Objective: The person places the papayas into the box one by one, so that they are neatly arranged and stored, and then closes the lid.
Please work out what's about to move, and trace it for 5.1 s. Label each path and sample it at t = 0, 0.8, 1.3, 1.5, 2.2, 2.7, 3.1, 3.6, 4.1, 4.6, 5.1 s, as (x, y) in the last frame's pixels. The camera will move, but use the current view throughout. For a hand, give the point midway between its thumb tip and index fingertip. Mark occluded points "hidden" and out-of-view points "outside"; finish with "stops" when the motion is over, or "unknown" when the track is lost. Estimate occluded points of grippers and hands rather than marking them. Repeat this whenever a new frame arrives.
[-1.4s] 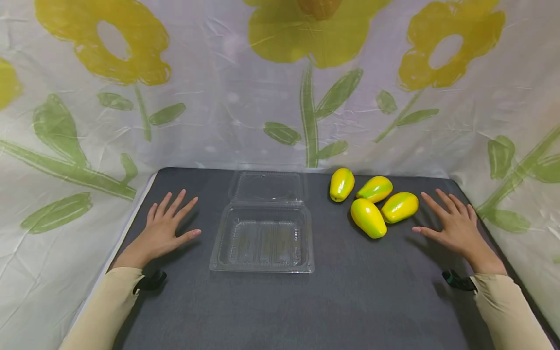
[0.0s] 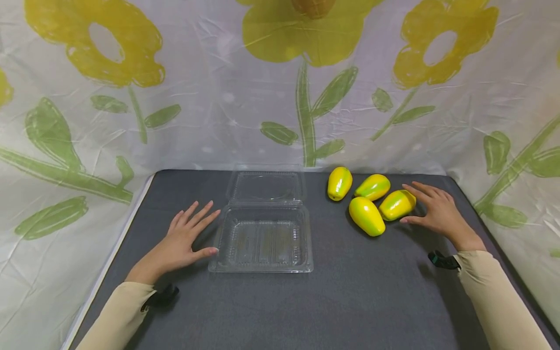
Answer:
yellow-green papaya: (398, 205) (398, 205) (398, 205) (398, 205) (398, 206) (399, 205) (402, 203) (401, 199) (389, 194) (379, 191) (366, 192)
left hand: (214, 231) (216, 247) stops
right hand: (397, 203) (394, 205) (396, 205) (395, 205) (395, 205) (398, 205) (402, 204) (400, 200) (390, 195) (378, 193) (365, 193)

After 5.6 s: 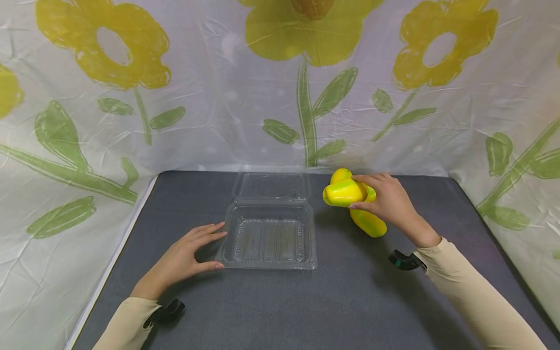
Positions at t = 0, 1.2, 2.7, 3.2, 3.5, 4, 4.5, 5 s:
yellow-green papaya: (345, 193) (299, 205) (259, 214) (251, 215) (248, 217) stops
right hand: (346, 193) (299, 205) (258, 213) (251, 214) (248, 215) stops

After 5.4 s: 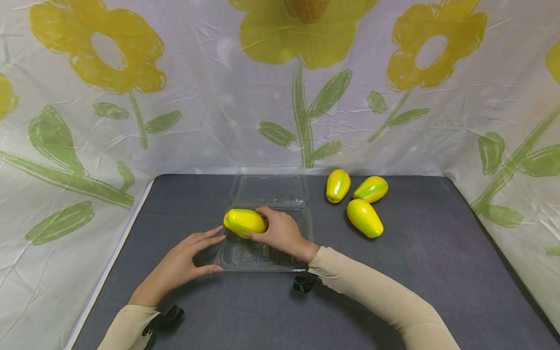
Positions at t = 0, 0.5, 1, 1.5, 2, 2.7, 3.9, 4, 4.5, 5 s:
right hand: (247, 222) (248, 222) (248, 224) (255, 222) (280, 212) (338, 196) (355, 206) (356, 206) (365, 208) (364, 212)

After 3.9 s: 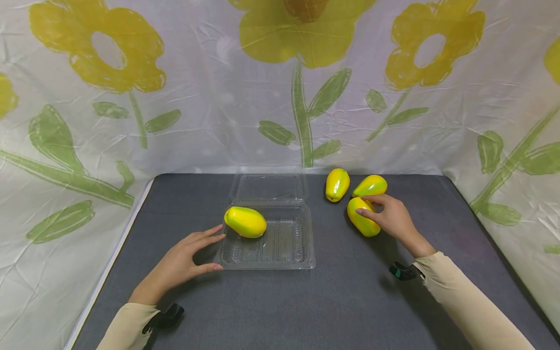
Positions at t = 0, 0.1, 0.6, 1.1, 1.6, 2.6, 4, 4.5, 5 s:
yellow-green papaya: (364, 217) (363, 217) (360, 217) (361, 216) (361, 217) (362, 217) (339, 208) (328, 208) (317, 205)
right hand: (354, 205) (355, 205) (364, 207) (364, 211) (363, 212) (364, 215) (342, 208) (330, 207) (321, 205)

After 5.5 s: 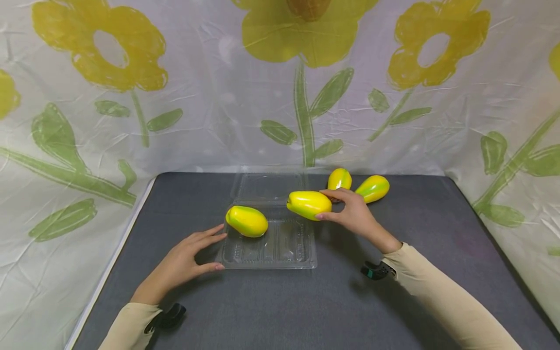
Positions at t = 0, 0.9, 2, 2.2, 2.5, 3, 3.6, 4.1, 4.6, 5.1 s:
yellow-green papaya: (310, 205) (294, 208) (286, 214) (286, 216) (285, 218) (286, 219) stops
right hand: (313, 205) (297, 208) (289, 214) (289, 216) (288, 218) (287, 219) stops

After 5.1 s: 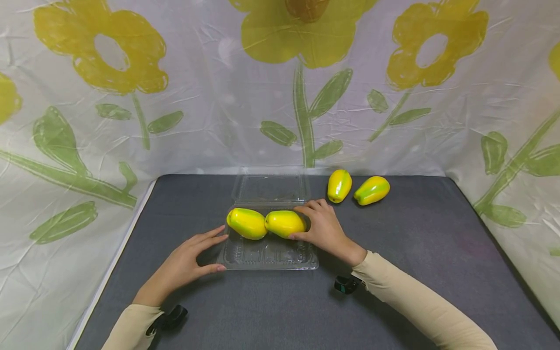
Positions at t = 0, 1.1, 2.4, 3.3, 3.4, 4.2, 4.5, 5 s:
right hand: (286, 223) (286, 220) (295, 213) (349, 195) (353, 193) (366, 188) stops

